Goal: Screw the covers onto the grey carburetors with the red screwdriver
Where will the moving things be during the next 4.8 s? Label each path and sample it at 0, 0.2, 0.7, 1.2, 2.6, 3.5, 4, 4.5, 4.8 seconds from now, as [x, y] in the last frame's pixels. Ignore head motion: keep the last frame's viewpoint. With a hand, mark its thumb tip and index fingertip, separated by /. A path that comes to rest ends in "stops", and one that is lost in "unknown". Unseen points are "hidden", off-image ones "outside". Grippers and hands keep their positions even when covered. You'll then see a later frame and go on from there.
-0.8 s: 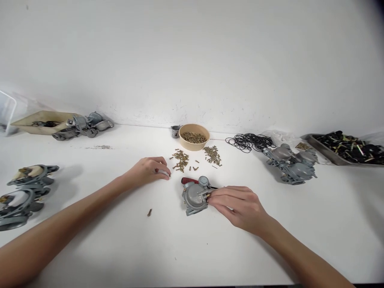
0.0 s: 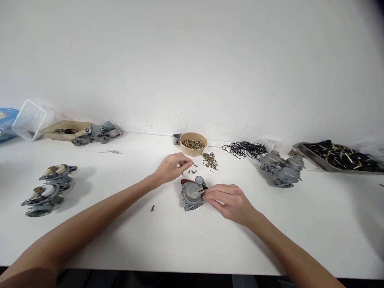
red-handled screwdriver: [185, 182] [185, 182] [185, 182] [191, 182] [200, 164] [201, 172] [199, 175] [203, 174] [202, 171]
grey carburetor with cover: [193, 194] [193, 194] [192, 195] [191, 195] [187, 198] stops
small brass screw: [203, 195] [202, 195] [201, 196] [200, 199] hidden [195, 200] stops
left hand: [191, 163]/[193, 164] [191, 192]/[197, 177] [198, 204]/[202, 190] [196, 203]/[203, 191] [192, 209]/[199, 184] [190, 209]/[196, 186] stops
right hand: [208, 197]/[205, 201] [206, 197]/[204, 201] [204, 198]/[202, 202] [212, 185]/[211, 186] [202, 172]/[196, 145] [200, 182]/[196, 158] [196, 186]/[194, 164] [201, 185]/[203, 164] [200, 185]/[203, 163]

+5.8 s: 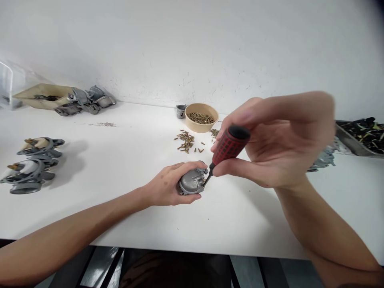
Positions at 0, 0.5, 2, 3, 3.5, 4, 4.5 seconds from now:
red-handled screwdriver: [226, 150] [223, 164] [220, 156] [232, 162] [231, 160] [241, 146] [235, 165]
grey carburetor with cover: [192, 181] [192, 181] [189, 182] [189, 182] [190, 184] [187, 173] [185, 175]
small brass screw: [202, 185] [203, 185] [200, 185] [200, 187] [201, 188] [197, 177] [194, 184]
left hand: [198, 197]/[204, 167] [198, 197]/[204, 168] [196, 191]/[201, 169] [198, 194]/[203, 170] [199, 196]/[204, 173] [196, 183]/[192, 161] [193, 176]/[198, 165]
right hand: [217, 171]/[243, 134] [226, 158]/[209, 142] [215, 173]/[204, 155] [221, 177]/[212, 154] [219, 176]/[204, 150] [239, 153]/[248, 136] [240, 170]/[249, 161]

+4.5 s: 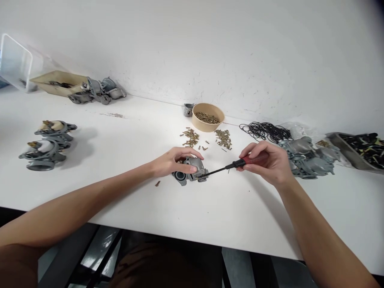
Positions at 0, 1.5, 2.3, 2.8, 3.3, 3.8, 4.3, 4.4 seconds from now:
red-handled screwdriver: [239, 163] [243, 177] [244, 180] [243, 174] [243, 175] [242, 174] [239, 172] [238, 171]
left hand: [198, 170]/[203, 161] [199, 168]/[197, 165] [199, 170]/[199, 169] [198, 164]/[198, 165] [199, 166]/[199, 165] [199, 165]/[198, 165] [198, 164]/[196, 158] [196, 164]/[194, 151]
right hand: [243, 168]/[252, 160] [249, 180]/[247, 174] [251, 182]/[250, 186] [246, 172]/[247, 170] [244, 176]/[248, 175] [244, 175]/[246, 174] [242, 173]/[240, 170] [242, 173]/[241, 170]

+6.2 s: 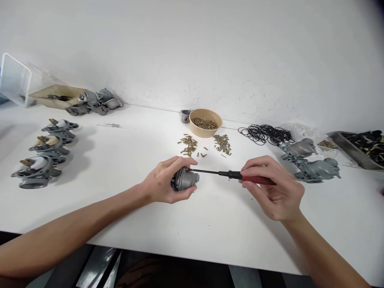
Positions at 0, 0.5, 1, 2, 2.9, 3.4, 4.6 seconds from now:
red-handled screwdriver: [239, 175] [236, 174] [230, 171] [233, 173] [230, 174] [232, 179] [229, 181]
left hand: [193, 186]/[197, 166] [192, 186]/[198, 169] [190, 180]/[194, 163] [190, 184]/[198, 165] [191, 186]/[185, 175] [192, 189]/[182, 179] [189, 188]/[177, 176]
right hand: [245, 177]/[240, 173] [244, 171]/[237, 170] [234, 172]/[227, 169] [234, 173]/[230, 174] [226, 176]/[224, 175] [227, 181]/[226, 178] [232, 171]/[227, 178]

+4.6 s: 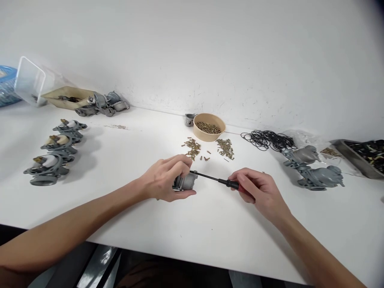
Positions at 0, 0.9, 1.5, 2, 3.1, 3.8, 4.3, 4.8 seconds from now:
red-handled screwdriver: [233, 185] [232, 189] [225, 185] [223, 171] [227, 171] stops
grey carburetor with cover: [185, 181] [183, 181] [185, 178] [193, 186] [357, 217] [345, 206] stops
left hand: [193, 190]/[182, 179] [193, 188]/[185, 178] [192, 185]/[186, 182] [200, 199]/[199, 199] [180, 172]/[186, 167] [165, 197]/[176, 182] [170, 174]/[174, 182] [184, 157]/[188, 159]
right hand: [237, 176]/[230, 182] [226, 192]/[225, 186] [228, 184]/[226, 187] [226, 173]/[221, 163] [331, 210]/[368, 202] [322, 200]/[364, 190] [259, 168]/[257, 164] [234, 175]/[226, 169]

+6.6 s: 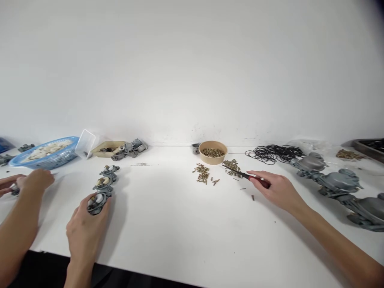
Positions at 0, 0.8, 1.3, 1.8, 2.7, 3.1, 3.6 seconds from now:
red-handled screwdriver: [252, 178] [243, 182] [244, 182] [237, 180] stops
open grey carburetor with white float: [97, 202] [211, 196] [216, 195] stops
grey metal carburetor cover: hidden [136, 147] [136, 147] [130, 148] [149, 127] [216, 187] [220, 178]
left hand: [110, 196]/[96, 195] [220, 204]/[222, 190] [218, 204]/[219, 181] [141, 150]/[135, 143] [150, 127]/[150, 123] [222, 194]/[230, 206] [211, 202]/[208, 180]
right hand: [252, 179]/[247, 176] [246, 185]/[242, 183] [250, 187]/[254, 195] [253, 198]/[258, 204] [241, 190]/[239, 194] [230, 191]/[221, 166] [226, 189]/[226, 170]

